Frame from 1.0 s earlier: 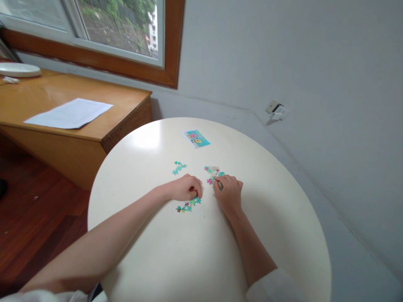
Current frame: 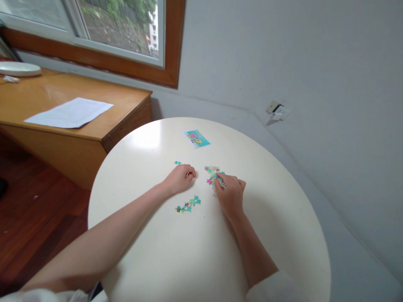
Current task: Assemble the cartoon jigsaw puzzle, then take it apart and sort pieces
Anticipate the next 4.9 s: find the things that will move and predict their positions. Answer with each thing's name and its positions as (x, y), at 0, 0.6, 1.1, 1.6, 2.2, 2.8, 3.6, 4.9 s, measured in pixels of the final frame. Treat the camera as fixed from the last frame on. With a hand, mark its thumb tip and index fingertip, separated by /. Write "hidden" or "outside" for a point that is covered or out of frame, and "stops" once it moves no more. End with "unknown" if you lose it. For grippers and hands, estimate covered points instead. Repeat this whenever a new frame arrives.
left hand: (189, 175)/(196, 180) (188, 175)/(195, 179) (187, 175)/(194, 178) (187, 175)/(194, 178) (187, 174)/(194, 178) (184, 169)/(191, 173) (183, 169)/(189, 172) (190, 176)/(190, 165)
right hand: (217, 178)/(215, 175) (203, 188)/(199, 190) (215, 180)/(212, 180) (200, 190)/(199, 195) (194, 209)/(191, 203) (197, 208)/(191, 207) (190, 206)/(187, 204) (189, 208)/(187, 192)

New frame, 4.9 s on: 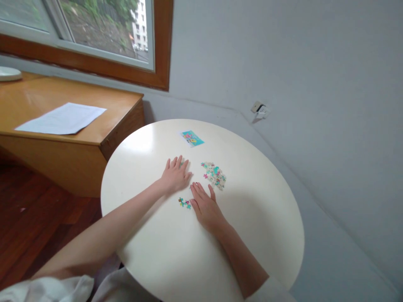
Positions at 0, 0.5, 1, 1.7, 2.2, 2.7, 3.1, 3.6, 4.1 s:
pink jigsaw piece: (206, 176) (206, 176) (206, 176) (203, 177) (200, 182) (202, 194) stops
pale green jigsaw piece: hidden hidden hidden hidden hidden (205, 182) (200, 184) (203, 190) (203, 190)
left hand: (189, 172)/(188, 162) (186, 163)/(185, 153) (191, 163)/(197, 164) (196, 180)/(203, 182) (196, 184)/(199, 189) (193, 176)/(196, 182) (194, 175)/(202, 168) (193, 173)/(197, 175) (195, 183)/(192, 189)
right hand: (191, 199)/(188, 186) (193, 194)/(190, 183) (205, 181)/(204, 176) (207, 182)/(205, 179) (211, 180)/(208, 182) (208, 182)/(207, 184) (201, 186)/(199, 188) (216, 180)/(212, 179) (217, 182)/(215, 180)

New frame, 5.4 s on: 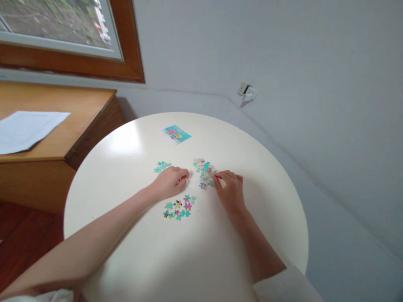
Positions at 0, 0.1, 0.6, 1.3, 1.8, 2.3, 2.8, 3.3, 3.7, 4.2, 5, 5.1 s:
brown and teal jigsaw piece: (213, 175) (206, 179) (191, 191) (191, 194) stops
dark blue patterned jigsaw piece: (203, 185) (203, 185) (203, 185) (203, 185) (201, 183) (201, 188) (199, 196) stops
left hand: (182, 179)/(187, 182) (181, 178)/(186, 181) (182, 178)/(187, 182) (186, 192)/(194, 200) (188, 184)/(194, 188) (187, 182)/(193, 186) stops
right hand: (213, 176)/(212, 179) (207, 179)/(206, 182) (193, 193)/(194, 198) (203, 185)/(202, 183) (205, 182)/(203, 184) (204, 185)/(199, 186) (207, 184)/(203, 185) (206, 184)/(205, 184) (205, 185)/(203, 186) (207, 185)/(201, 184) stops

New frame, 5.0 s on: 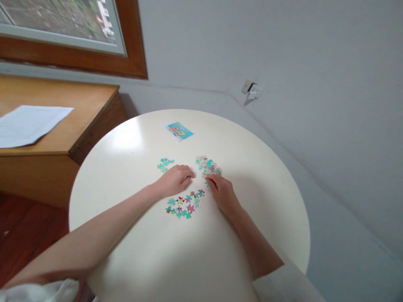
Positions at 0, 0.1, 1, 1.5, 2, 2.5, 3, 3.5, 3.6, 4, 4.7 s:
teal jigsaw piece: (207, 179) (206, 184) (194, 180) (161, 164) (164, 170) stops
pink and teal jigsaw piece: hidden hidden hidden hidden hidden hidden hidden (201, 174) (201, 179) (198, 181) (196, 198)
left hand: (189, 178)/(195, 181) (189, 177)/(195, 181) (192, 183)/(196, 185) (186, 175)/(177, 165) (189, 185)/(196, 183) (182, 174)/(173, 164) (186, 175)/(181, 161) (188, 172)/(192, 172) (189, 173)/(193, 173) (192, 177)/(195, 179) (192, 191)/(197, 201)
right hand: (208, 179)/(204, 181) (208, 180)/(202, 181) (211, 180)/(204, 176) (206, 183)/(200, 178) (210, 180)/(203, 174) (201, 178)/(198, 170) (201, 179)/(197, 175) (205, 177)/(199, 176) (203, 179)/(198, 179) (201, 182)/(197, 178) (205, 180)/(196, 173)

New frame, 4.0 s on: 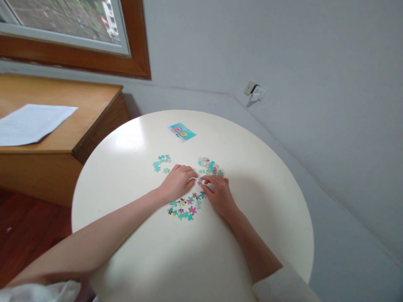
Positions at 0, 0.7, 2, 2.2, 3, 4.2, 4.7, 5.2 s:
pink and teal jigsaw piece: (200, 182) (198, 199) stops
left hand: (194, 179)/(197, 180) (195, 193)/(199, 203) (189, 184)/(202, 177) (190, 183)/(201, 178) (176, 172)/(175, 169) (176, 169)/(175, 158) (178, 168)/(180, 157) (189, 175)/(188, 182)
right hand: (204, 184)/(199, 180) (207, 182)/(199, 175) (215, 180)/(206, 172) (215, 179)/(206, 172) (210, 179)/(203, 173) (201, 170)/(198, 168) (191, 181)/(184, 178) (208, 169)/(201, 164)

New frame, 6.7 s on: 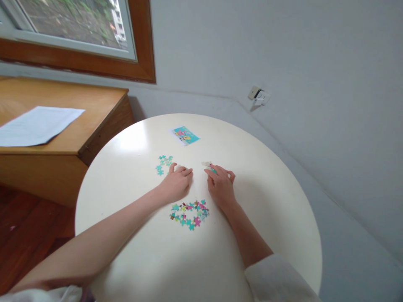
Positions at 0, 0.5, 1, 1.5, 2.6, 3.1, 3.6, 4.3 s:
teal jigsaw piece: hidden hidden (210, 176) (206, 174) (209, 176) (203, 178) (203, 182) (168, 165)
left hand: (186, 182)/(193, 180) (181, 175)/(178, 169) (182, 176)/(181, 168) (188, 175)/(194, 174) (189, 183)/(193, 181) (181, 177)/(182, 171) (198, 192)/(209, 189) (184, 175)/(181, 174)
right hand: (211, 175)/(204, 171) (212, 176)/(205, 172) (212, 172)/(209, 165) (210, 173)/(208, 166) (210, 178)/(207, 177) (207, 176)/(201, 176) (214, 172)/(210, 171) (210, 174)/(208, 174)

